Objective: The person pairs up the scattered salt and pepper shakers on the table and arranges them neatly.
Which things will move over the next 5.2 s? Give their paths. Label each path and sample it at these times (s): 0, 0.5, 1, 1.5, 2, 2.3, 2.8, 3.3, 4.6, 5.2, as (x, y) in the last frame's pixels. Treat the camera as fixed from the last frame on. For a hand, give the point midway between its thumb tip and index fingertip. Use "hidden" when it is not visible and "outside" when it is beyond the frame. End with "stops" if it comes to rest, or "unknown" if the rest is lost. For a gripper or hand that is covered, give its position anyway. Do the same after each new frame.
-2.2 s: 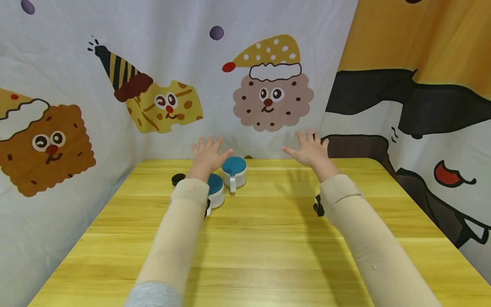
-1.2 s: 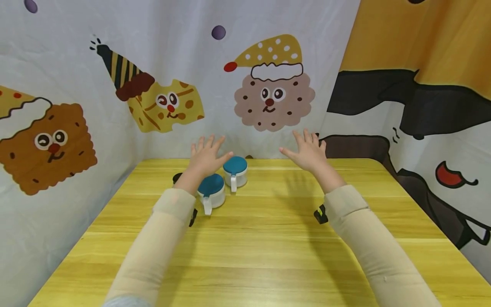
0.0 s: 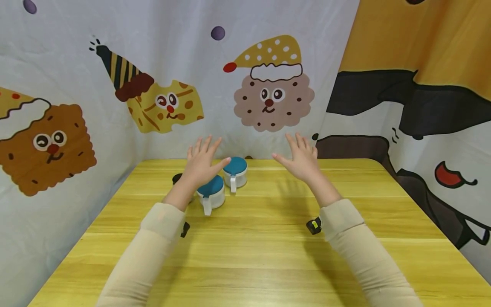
left hand: (227, 149) (223, 149) (216, 149) unknown
right hand: (282, 143) (277, 146) (271, 150) (267, 155) (261, 160) (256, 163) (249, 168) (242, 171) (224, 179) (221, 182)

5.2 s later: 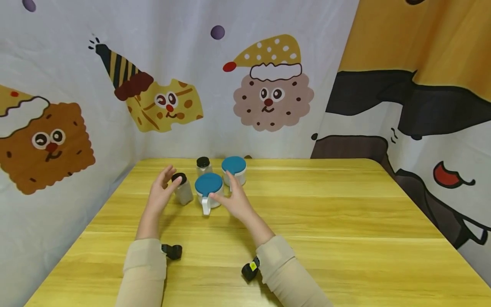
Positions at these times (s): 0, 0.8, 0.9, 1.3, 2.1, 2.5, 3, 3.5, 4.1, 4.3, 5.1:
right hand: (220, 181) (215, 184) (215, 184) (214, 184) (213, 184) (213, 185) stops

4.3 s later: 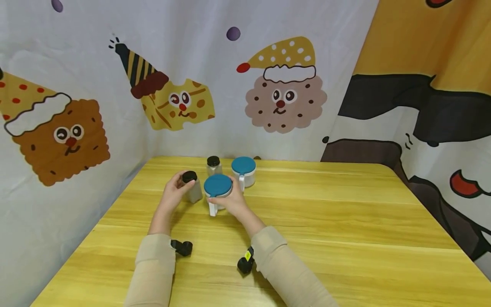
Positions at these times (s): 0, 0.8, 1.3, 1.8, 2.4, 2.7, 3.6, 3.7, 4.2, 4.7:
glass shaker with black cap: (193, 187) (191, 186) (190, 186) (191, 185) (193, 185) (193, 184) (198, 181) (198, 180) (201, 180) (206, 180)
white seasoning pot with blue lid: (219, 191) (220, 193) (220, 191) (220, 191) (223, 190) (224, 190) (230, 187) (232, 186) (237, 185) (240, 185)
left hand: (192, 176) (190, 175) (190, 174) (190, 173) (192, 173) (193, 173) (197, 170) (197, 170) (201, 170) (205, 170)
right hand: (219, 186) (221, 187) (220, 186) (221, 185) (224, 185) (226, 184) (233, 182) (235, 181) (239, 180) (243, 180)

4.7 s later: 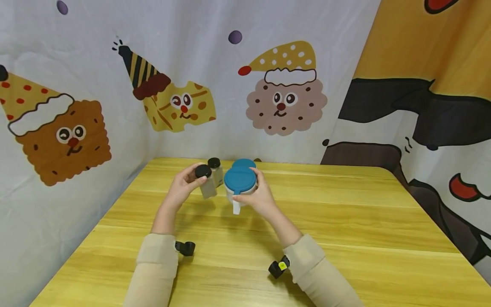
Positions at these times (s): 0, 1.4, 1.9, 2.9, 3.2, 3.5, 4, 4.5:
glass shaker with black cap: (206, 182) (217, 183) (222, 184) (234, 187) (239, 189) (243, 190) (250, 192) (259, 193)
white seasoning pot with blue lid: (241, 186) (254, 187) (260, 187) (272, 187) (275, 188) (280, 189) (287, 192) (296, 194)
left hand: (206, 171) (217, 172) (223, 174) (236, 178) (242, 179) (246, 181) (254, 183) (262, 184)
right hand: (243, 182) (257, 183) (262, 183) (274, 184) (278, 185) (283, 186) (291, 188) (299, 191)

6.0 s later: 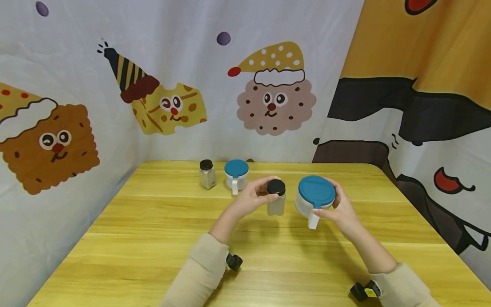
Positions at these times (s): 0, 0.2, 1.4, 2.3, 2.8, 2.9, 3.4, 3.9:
glass shaker with black cap: (276, 197) (279, 198) (293, 204) (298, 205) (303, 206) (303, 206) (304, 209) (305, 210)
white seasoning pot with blue lid: (315, 198) (319, 199) (329, 205) (332, 207) (334, 208) stops
left hand: (282, 188) (285, 190) (300, 196) (305, 197) (310, 198) (310, 198) (312, 201) (312, 203)
right hand: (320, 195) (324, 196) (335, 201) (338, 203) (341, 204) stops

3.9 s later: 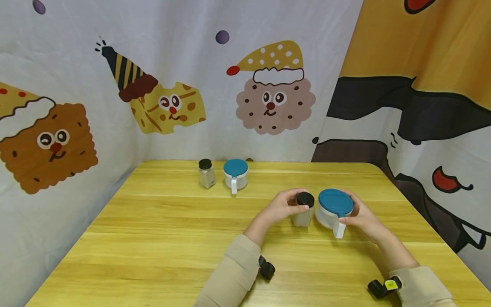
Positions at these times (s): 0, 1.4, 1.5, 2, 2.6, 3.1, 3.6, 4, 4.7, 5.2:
left hand: (311, 202) (311, 203) (310, 204) (310, 204) (311, 203) (309, 200) (309, 197) (307, 194) (305, 188) (299, 184)
right hand: (340, 205) (339, 208) (339, 208) (340, 209) (340, 207) (341, 205) (341, 201) (343, 197) (346, 193) (345, 191)

